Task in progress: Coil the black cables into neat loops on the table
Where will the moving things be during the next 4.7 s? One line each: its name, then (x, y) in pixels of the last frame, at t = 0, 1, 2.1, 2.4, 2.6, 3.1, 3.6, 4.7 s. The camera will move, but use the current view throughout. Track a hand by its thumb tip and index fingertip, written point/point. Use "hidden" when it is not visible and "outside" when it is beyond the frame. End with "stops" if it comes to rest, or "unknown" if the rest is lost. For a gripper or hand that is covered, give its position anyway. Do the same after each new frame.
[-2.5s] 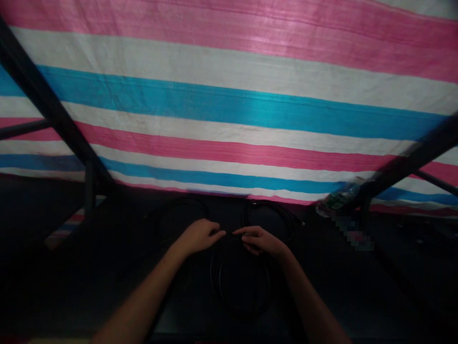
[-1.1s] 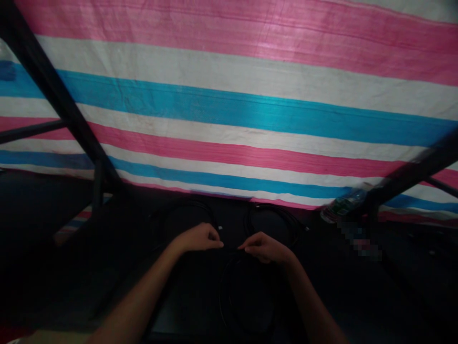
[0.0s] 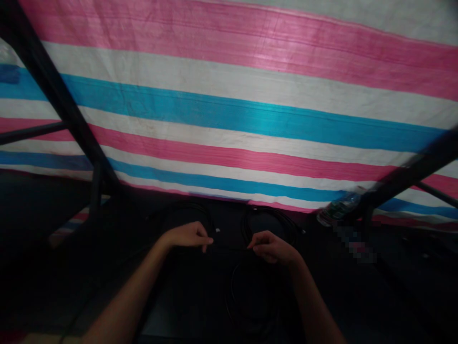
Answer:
long black cable: (247, 279) (242, 274) (243, 264) (240, 262) (240, 262) (239, 265) (236, 246) (228, 234)
left hand: (216, 242)/(204, 253) (208, 239)/(191, 246) (213, 226)/(197, 233) (221, 229)/(211, 238) (231, 243)/(226, 245) (224, 243)/(209, 252) (229, 240)/(219, 247) (214, 217)/(201, 230)
right hand: (253, 252)/(249, 250) (256, 251)/(253, 248) (258, 245)/(255, 242) (255, 241)/(254, 239) (248, 244)/(247, 242) (250, 251)/(249, 251) (248, 246)/(243, 243) (247, 245)/(239, 245)

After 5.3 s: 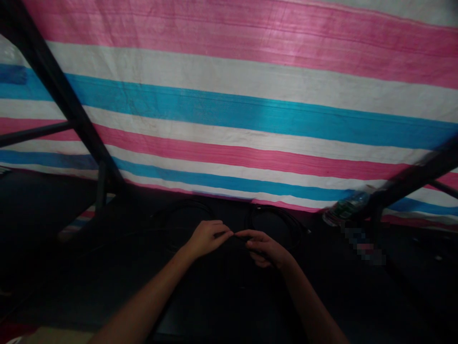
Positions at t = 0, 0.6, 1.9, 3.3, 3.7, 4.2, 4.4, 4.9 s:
long black cable: (236, 241) (240, 245) (237, 246) (242, 250) (240, 245) (236, 238) (241, 244) (240, 249)
left hand: (232, 234)/(229, 237) (224, 226)/(209, 235) (227, 227)/(217, 238) (239, 249)/(232, 251) (227, 235)/(210, 241) (217, 219)/(203, 229) (233, 239)/(226, 243) (231, 240)/(218, 247)
right hand: (248, 245)/(236, 236) (262, 252)/(249, 245) (261, 253)/(247, 246) (255, 253)/(243, 248) (267, 251)/(254, 246) (270, 249)/(258, 244) (261, 249)/(249, 245) (258, 255)/(249, 252)

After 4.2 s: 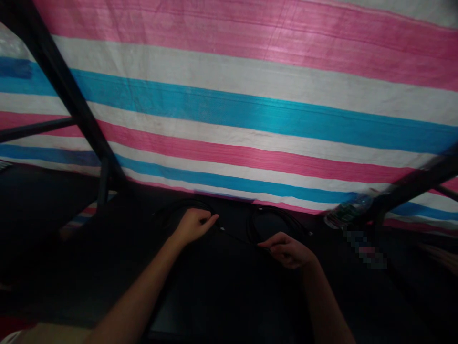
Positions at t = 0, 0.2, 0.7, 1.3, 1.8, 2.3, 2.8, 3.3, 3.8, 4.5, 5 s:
long black cable: (238, 239) (243, 244) (242, 249) (242, 245) (238, 240) (249, 225) (269, 216) (252, 198) (255, 203) (249, 243) (239, 248)
left hand: (219, 219)/(205, 228) (235, 240)/(228, 243) (233, 240)/(220, 247) (225, 229)/(211, 237) (227, 229)/(216, 238) (230, 231)/(223, 235) (229, 226)/(221, 232) (220, 214)/(213, 224) (224, 221)/(217, 231) (216, 230)/(213, 234) (232, 246)/(232, 252)
right hand: (273, 250)/(260, 245) (263, 250)/(251, 246) (260, 256)/(250, 253) (261, 254)/(262, 263) (249, 249)/(250, 259) (267, 223)/(265, 229) (321, 216)/(316, 218) (294, 219)/(286, 224) (285, 218)/(287, 210) (284, 257)/(286, 270) (247, 252)/(243, 258)

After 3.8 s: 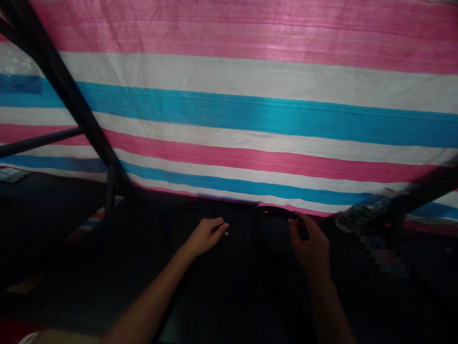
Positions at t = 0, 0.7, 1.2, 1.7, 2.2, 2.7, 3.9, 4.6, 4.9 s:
long black cable: (259, 206) (254, 249) (243, 253) (257, 249) (252, 246) (249, 238) (257, 229) (236, 233) (253, 234)
left hand: (227, 225)/(221, 235) (219, 235)/(216, 239) (236, 252)/(237, 257) (235, 253)/(234, 261) (237, 250)/(236, 259) (238, 244)/(240, 247) (232, 236)/(234, 240) (235, 238)/(236, 244) (238, 238)/(240, 245)
right hand: (291, 222)/(293, 213) (291, 264)/(294, 278) (252, 257)/(247, 263) (278, 236)/(281, 247) (264, 230)/(269, 242) (263, 222)/(262, 231) (293, 220)/(291, 230) (240, 230)/(238, 237) (271, 219)/(268, 228)

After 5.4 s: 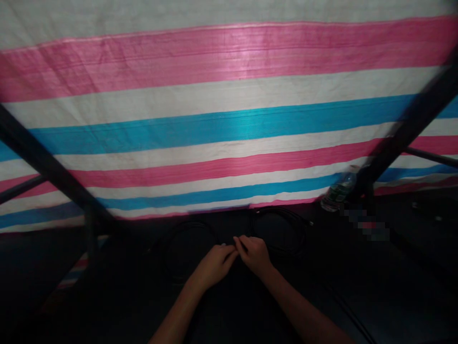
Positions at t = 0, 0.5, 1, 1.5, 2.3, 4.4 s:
long black cable: (237, 247) (251, 239) (255, 241) (247, 245) (235, 250) (219, 171)
left hand: (238, 253)/(242, 260) (241, 253)/(245, 255) (240, 253)/(239, 261) (243, 254)/(245, 257) (189, 267)/(177, 291) (170, 244)/(154, 261)
right hand: (236, 239)/(240, 248) (261, 221)/(264, 231) (269, 218)/(271, 228) (250, 225)/(253, 236) (285, 214)/(285, 224) (256, 228)/(258, 211)

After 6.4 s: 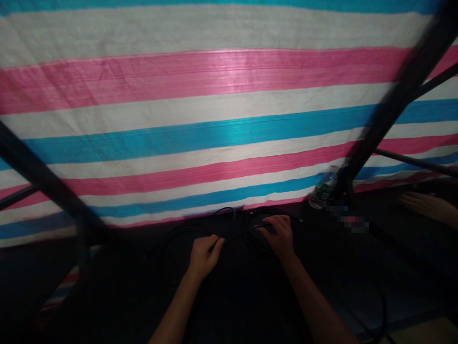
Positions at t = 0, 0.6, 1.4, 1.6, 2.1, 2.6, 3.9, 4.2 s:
long black cable: (233, 227) (231, 238) (225, 224) (225, 220) (224, 223) (212, 222) (221, 222) (221, 221)
left hand: (222, 239)/(217, 254) (231, 249)/(222, 260) (196, 223)/(199, 241) (201, 223)/(206, 235) (204, 225)/(208, 228) (183, 226)/(188, 232) (202, 238)/(209, 250) (205, 237)/(211, 247)
right hand: (258, 226)/(262, 224) (239, 247)/(248, 241) (250, 242)/(251, 241) (253, 230)/(252, 225) (252, 225)/(249, 234) (247, 238)/(252, 251) (228, 249)/(226, 252) (235, 243)/(233, 245)

